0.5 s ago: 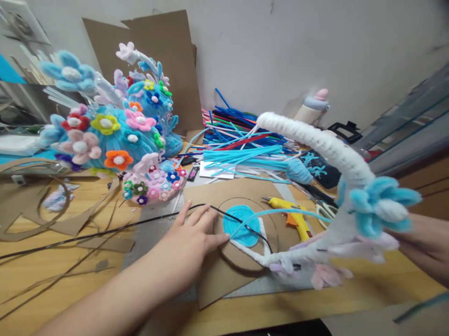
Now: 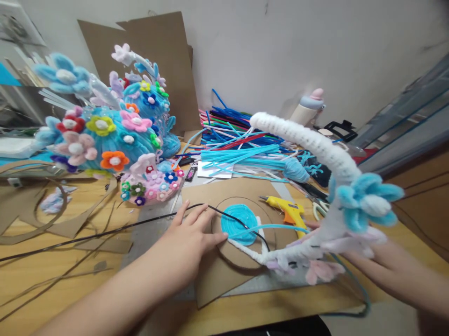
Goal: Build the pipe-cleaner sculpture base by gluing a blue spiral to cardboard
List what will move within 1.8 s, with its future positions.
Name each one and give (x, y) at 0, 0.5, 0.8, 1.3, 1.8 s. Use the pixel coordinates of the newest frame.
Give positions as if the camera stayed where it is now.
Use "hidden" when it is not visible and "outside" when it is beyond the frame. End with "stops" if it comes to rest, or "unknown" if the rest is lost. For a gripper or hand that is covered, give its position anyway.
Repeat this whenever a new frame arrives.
light blue pipe cleaner strand of the spiral: (277, 226) (258, 229) (245, 231) (245, 237) (247, 240)

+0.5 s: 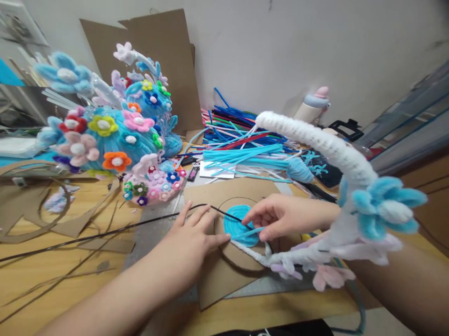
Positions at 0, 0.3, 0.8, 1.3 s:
light blue pipe cleaner strand of the spiral: (262, 230) (248, 232) (248, 239) (250, 241)

